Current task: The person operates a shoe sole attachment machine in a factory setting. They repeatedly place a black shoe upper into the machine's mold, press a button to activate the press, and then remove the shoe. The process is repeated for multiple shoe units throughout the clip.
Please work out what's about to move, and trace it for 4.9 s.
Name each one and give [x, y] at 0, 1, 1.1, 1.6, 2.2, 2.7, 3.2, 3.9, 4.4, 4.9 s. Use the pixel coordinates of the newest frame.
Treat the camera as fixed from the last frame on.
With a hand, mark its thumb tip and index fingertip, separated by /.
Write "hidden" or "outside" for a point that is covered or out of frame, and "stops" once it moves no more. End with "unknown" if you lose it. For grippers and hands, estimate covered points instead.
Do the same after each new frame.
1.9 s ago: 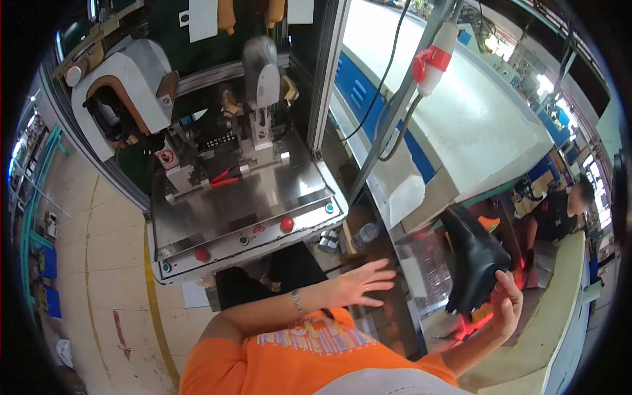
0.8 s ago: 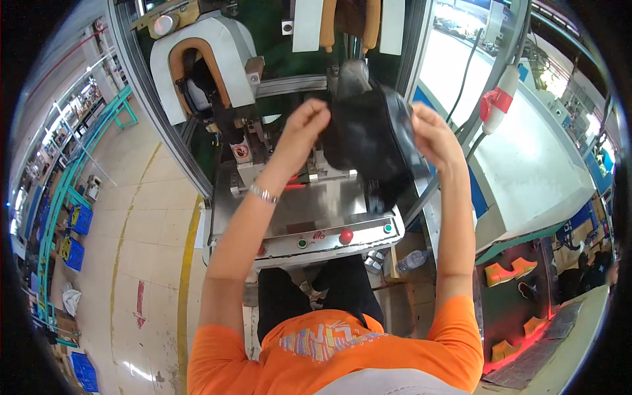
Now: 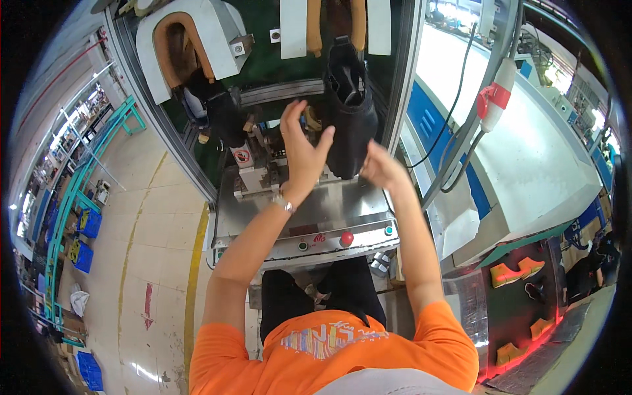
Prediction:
black leather shoe upper: [351, 117] [345, 100] [345, 100] [349, 105] [347, 94] [348, 92] [343, 88] [329, 56] [335, 54] [337, 68]
left hand: [328, 128]/[308, 108] [357, 170]/[366, 139] [352, 172]/[363, 141] [344, 175]/[358, 146] [361, 107]/[378, 117] [358, 105]/[367, 116] [360, 107]/[371, 118] [340, 51]/[357, 64] [336, 59]/[342, 69] [337, 77]/[350, 86]
right hand: [367, 138]/[355, 136] [348, 148]/[338, 145] [345, 148]/[336, 146] [343, 154]/[335, 151] [351, 143]/[344, 144] [345, 142]/[340, 143] [389, 232]/[406, 222] [389, 227]/[404, 223] [393, 225]/[405, 222] [398, 225]/[406, 222]

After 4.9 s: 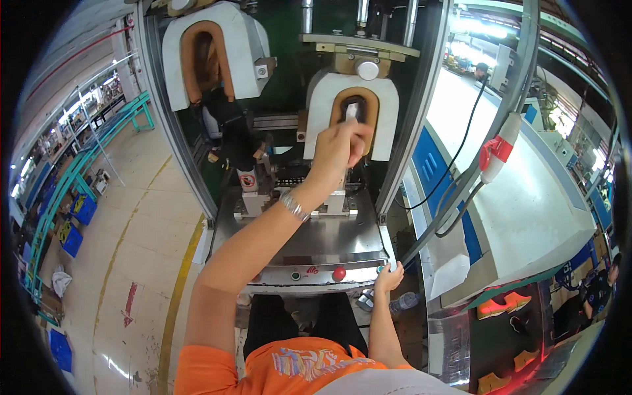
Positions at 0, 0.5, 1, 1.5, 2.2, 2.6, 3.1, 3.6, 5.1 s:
black leather shoe upper: [354, 111] [353, 131] stops
black leather shoe upper: [229, 126] [229, 126] [229, 126] [229, 127] [307, 240] [410, 308] [484, 366] [471, 359] hidden
left hand: [354, 123]/[365, 134] [216, 144]/[227, 146] [196, 131]/[192, 121] [197, 105]/[196, 101] [309, 177]/[309, 170] [488, 276]/[500, 262] [375, 217]/[374, 219] [344, 218]/[340, 223] [362, 303]/[368, 301]
right hand: [391, 265]/[399, 263] [395, 262]/[402, 262] [387, 265]/[400, 262] [393, 261]/[404, 257] [317, 284]/[345, 234] [441, 311]/[448, 295] [496, 385]/[501, 376] [484, 374]/[482, 374] [516, 354]/[515, 348]

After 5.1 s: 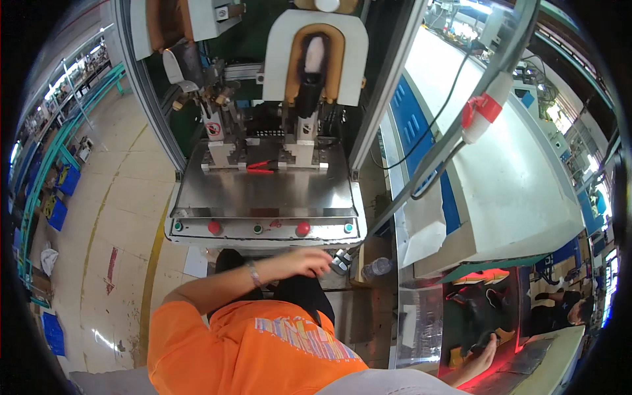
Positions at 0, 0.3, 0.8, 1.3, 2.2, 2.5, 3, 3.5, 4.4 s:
black leather shoe upper: [478, 318] [333, 253] [97, 137] [143, 80] [181, 73] [185, 75] [142, 68] [158, 65] [159, 68]
left hand: [323, 262]/[331, 261] [319, 234]/[345, 243] [179, 174]/[189, 137] [165, 66]/[169, 64] [188, 52]/[187, 47] [189, 52]/[186, 51] [173, 98]/[175, 82] [179, 121]/[182, 95] [179, 124]/[184, 101]
right hand: [491, 342]/[491, 334] [374, 304]/[380, 301] [228, 125]/[223, 123] [210, 58]/[210, 55] [231, 47]/[235, 40] [230, 46]/[230, 44] [233, 115]/[230, 119] [232, 110]/[231, 115] [230, 115]/[227, 117]

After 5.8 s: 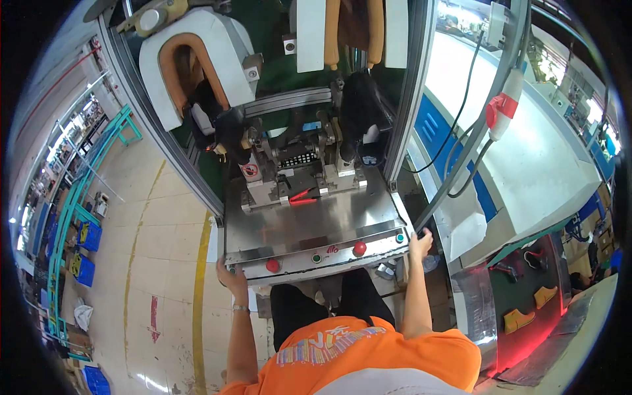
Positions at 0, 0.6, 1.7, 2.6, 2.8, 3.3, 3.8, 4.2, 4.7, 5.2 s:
left hand: [236, 267]/[222, 257] [387, 125]/[405, 135] [393, 171]/[389, 147] [380, 178]/[377, 160] [383, 159]/[389, 155] [365, 151]/[355, 148] [358, 155]/[349, 155] [385, 125]/[401, 138] [388, 130]/[398, 141] [382, 170]/[387, 167]
right hand: [414, 234]/[425, 231] [368, 163]/[361, 158] [359, 164]/[356, 161] [362, 161]/[358, 161] [366, 157]/[360, 157] [360, 152]/[360, 150] [351, 157]/[352, 155] [357, 163]/[356, 160] [356, 171]/[354, 168] [402, 204]/[408, 198]

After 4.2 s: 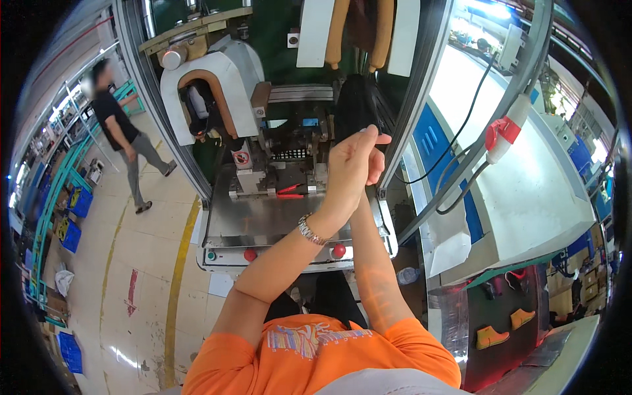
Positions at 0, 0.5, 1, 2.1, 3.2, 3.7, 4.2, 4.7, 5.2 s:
black leather shoe upper: [361, 111] [358, 111] [356, 121] [348, 69] [351, 98] stops
left hand: [371, 130]/[387, 145] [373, 136]/[383, 148] [362, 175]/[368, 173] [363, 72]/[382, 92] [354, 102]/[367, 116] [279, 236]/[287, 241] [253, 250]/[258, 250] [249, 261]/[252, 262] [244, 255]/[250, 255]
right hand: [344, 165]/[344, 162] [342, 173]/[341, 170] [385, 212]/[392, 206] [385, 232]/[395, 231] [384, 230]/[391, 231] [386, 230]/[391, 231] [356, 248]/[366, 237] [338, 260]/[341, 247] [340, 260]/[342, 246]

